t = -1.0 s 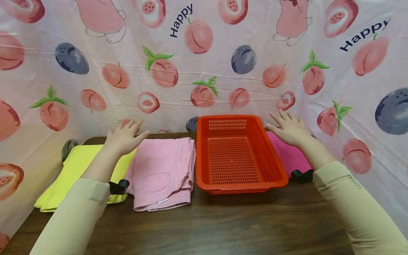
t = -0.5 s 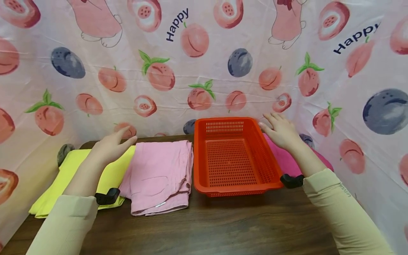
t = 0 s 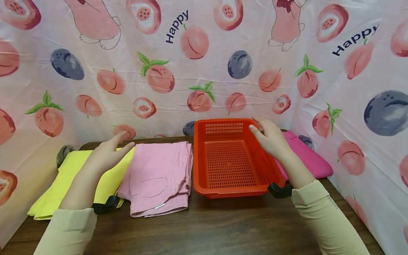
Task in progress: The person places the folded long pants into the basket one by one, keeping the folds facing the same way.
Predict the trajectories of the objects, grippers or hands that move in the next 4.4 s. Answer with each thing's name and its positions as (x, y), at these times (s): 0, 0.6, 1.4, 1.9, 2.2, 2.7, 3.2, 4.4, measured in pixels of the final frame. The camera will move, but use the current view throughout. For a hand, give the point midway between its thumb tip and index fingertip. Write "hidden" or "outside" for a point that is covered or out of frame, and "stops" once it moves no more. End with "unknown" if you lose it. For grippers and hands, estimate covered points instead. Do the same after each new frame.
left hand: (125, 138) (128, 148) (130, 163) (132, 168) (133, 171) (136, 175) (137, 177) (140, 177)
right hand: (243, 121) (214, 140) (182, 171) (167, 184) (158, 190) (149, 199) (155, 190) (161, 190)

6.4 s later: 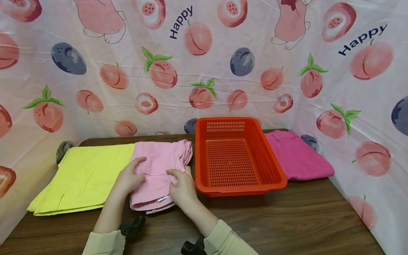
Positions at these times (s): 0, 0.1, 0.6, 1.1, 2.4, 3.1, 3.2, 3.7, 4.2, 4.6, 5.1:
light pink folded pants: (159, 173) (159, 173) (156, 172) (150, 165) (167, 148) (184, 145) (188, 145) (199, 145) (214, 144) (225, 145) (232, 145)
left hand: (138, 167) (137, 167) (133, 163) (124, 155) (136, 142) (154, 138) (157, 138) (171, 136) (185, 136) (196, 136) (205, 134)
right hand: (164, 178) (164, 178) (160, 176) (157, 171) (176, 157) (194, 153) (196, 153) (208, 150) (222, 150) (232, 151) (240, 150)

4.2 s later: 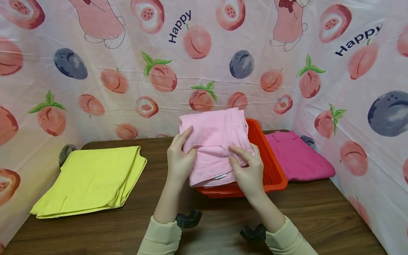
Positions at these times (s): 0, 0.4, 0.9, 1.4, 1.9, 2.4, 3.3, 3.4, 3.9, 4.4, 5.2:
light pink folded pants: (214, 146) (225, 147) (232, 147) (234, 149) (236, 153) (235, 153) (233, 160) stops
left hand: (186, 138) (196, 139) (204, 136) (208, 135) (211, 140) (210, 141) (212, 152) (211, 155) (210, 160) (211, 159) (215, 172)
right hand: (222, 152) (232, 153) (240, 151) (246, 144) (248, 145) (244, 146) (242, 157) (241, 159) (241, 170) (242, 177) (238, 176)

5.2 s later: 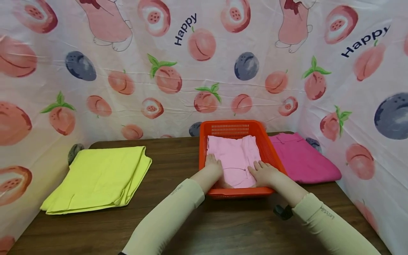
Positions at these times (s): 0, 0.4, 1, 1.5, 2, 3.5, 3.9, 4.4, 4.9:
left hand: (218, 172) (218, 172) (218, 172) (218, 172) (219, 172) (235, 159) (246, 159) (262, 164) unknown
right hand: (242, 178) (243, 177) (243, 178) (242, 177) (241, 176) (258, 156) (264, 155) (273, 156) (283, 156)

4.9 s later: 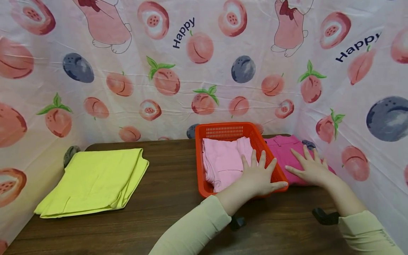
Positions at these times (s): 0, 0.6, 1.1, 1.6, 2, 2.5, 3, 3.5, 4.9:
right hand: (280, 158) (290, 162) (299, 163) (302, 164) (304, 162) (305, 161) (307, 165) (305, 164) (310, 164)

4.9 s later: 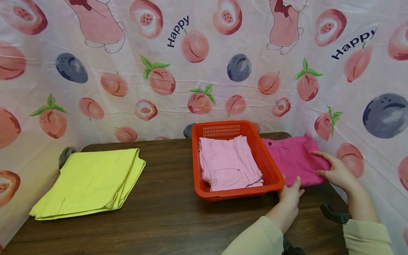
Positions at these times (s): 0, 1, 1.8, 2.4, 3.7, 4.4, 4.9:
magenta folded pants: (296, 161) (304, 152) (312, 139) (307, 126) (277, 132) (262, 128) (255, 127)
left hand: (284, 175) (294, 174) (302, 164) (296, 151) (255, 131) (237, 124) (225, 115)
right hand: (305, 161) (312, 152) (324, 142) (324, 134) (291, 130) (277, 131) (284, 129)

